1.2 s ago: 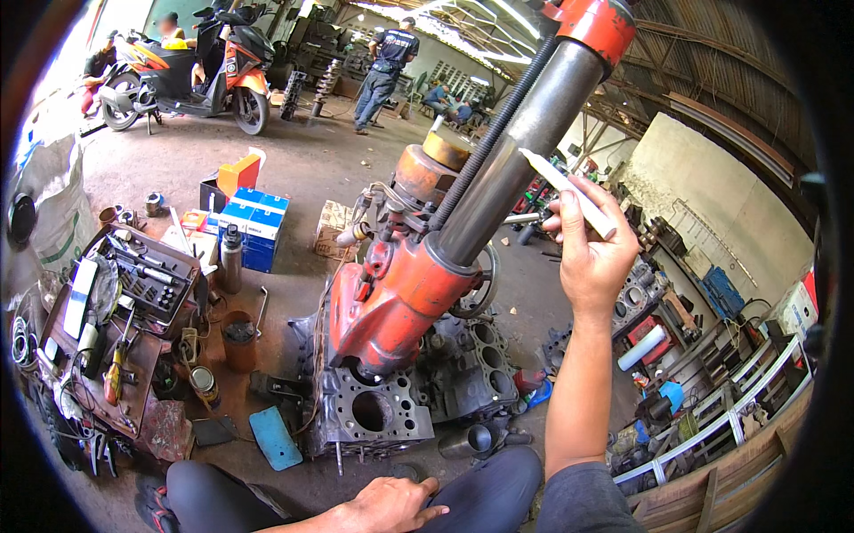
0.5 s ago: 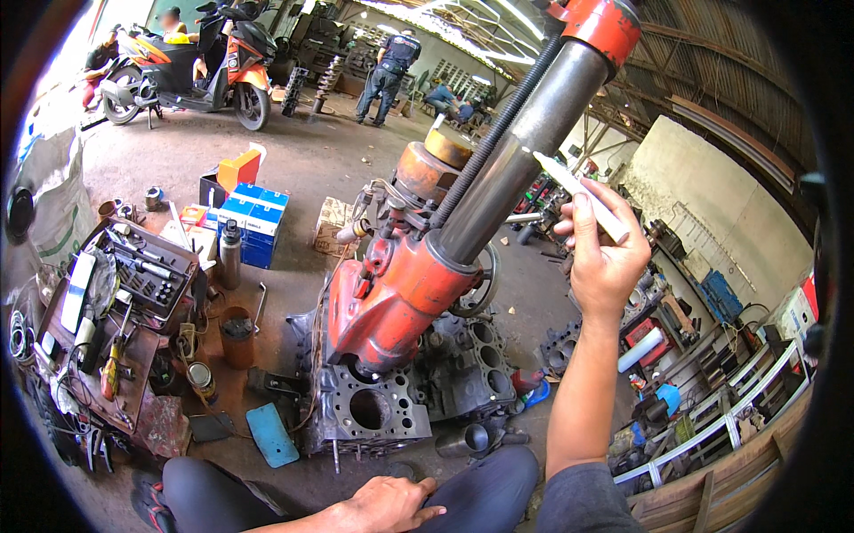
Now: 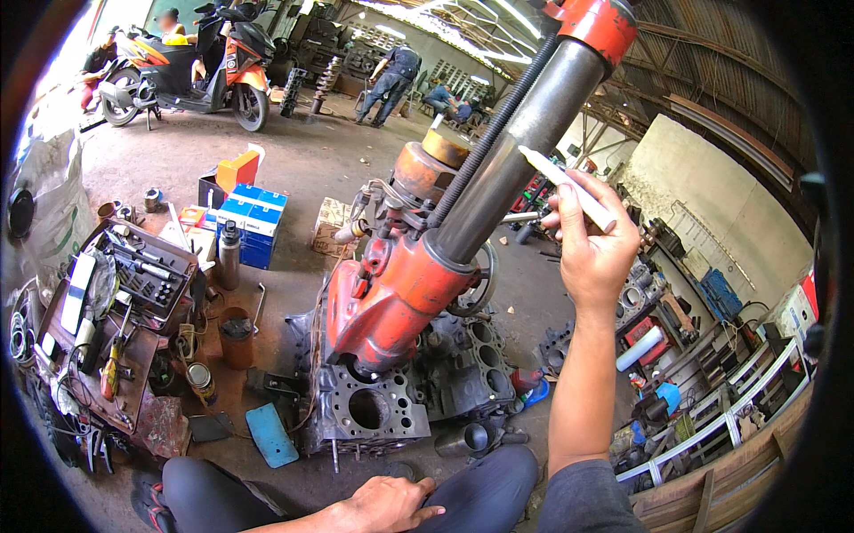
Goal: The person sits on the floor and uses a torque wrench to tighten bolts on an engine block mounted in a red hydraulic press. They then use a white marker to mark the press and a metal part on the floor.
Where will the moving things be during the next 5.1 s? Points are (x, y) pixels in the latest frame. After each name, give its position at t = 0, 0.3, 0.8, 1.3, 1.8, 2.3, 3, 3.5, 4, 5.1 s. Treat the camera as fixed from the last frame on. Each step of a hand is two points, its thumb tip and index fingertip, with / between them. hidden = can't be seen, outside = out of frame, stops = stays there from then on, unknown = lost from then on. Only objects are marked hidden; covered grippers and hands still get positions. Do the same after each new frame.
white paint marker: (568, 189) (566, 187) (572, 191) (599, 267) (473, 387) (458, 410) (418, 436) (424, 451) (407, 420) hidden
small white marker cap: hidden hidden hidden hidden (359, 401) (381, 413) (366, 434) (376, 451) hidden hidden
left hand: (445, 513)/(422, 494) (446, 511)/(423, 492) (445, 511)/(422, 493) (376, 456)/(387, 438) (367, 412)/(357, 397) (384, 426)/(379, 410) (398, 449)/(392, 433) (406, 461)/(399, 448) (362, 439)/(363, 425) (153, 386)/(141, 385)
right hand: (564, 189)/(567, 169) (562, 187)/(564, 169) (570, 195)/(574, 176) (623, 284)/(614, 260) (504, 379)/(481, 377) (484, 404)/(464, 399) (428, 445)/(417, 430) (422, 458)/(429, 444) (484, 445)/(499, 401) (494, 447)/(502, 433)

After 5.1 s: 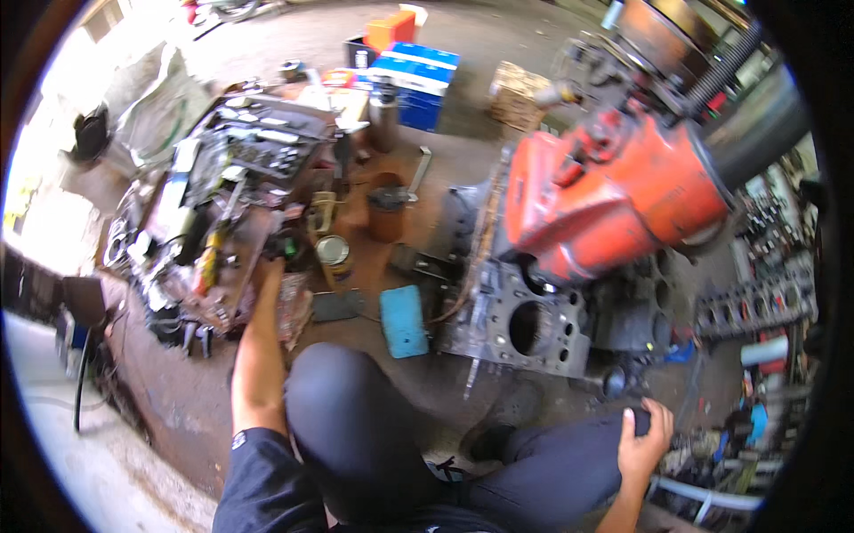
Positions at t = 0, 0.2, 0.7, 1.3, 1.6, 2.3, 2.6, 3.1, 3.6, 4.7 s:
steel machine lever handle: (776, 157) (776, 157) (776, 157) (776, 157) (776, 157) (776, 157) (776, 157) (767, 157) (762, 155) (726, 146)
left hand: (279, 255)/(266, 253) (278, 255)/(269, 252) (275, 262)/(255, 250) (276, 366)/(289, 347) (199, 301)/(192, 286) (300, 348)/(287, 341) (252, 282)/(214, 244) unknown
right hand: (632, 416)/(647, 404) (629, 416)/(646, 406) (633, 413)/(643, 411) (564, 306)/(583, 293) (543, 288)/(555, 286) (541, 287)/(550, 290) (749, 261)/(737, 247) (789, 162)/(779, 140) (790, 178)/(785, 152) (775, 192)/(755, 165)

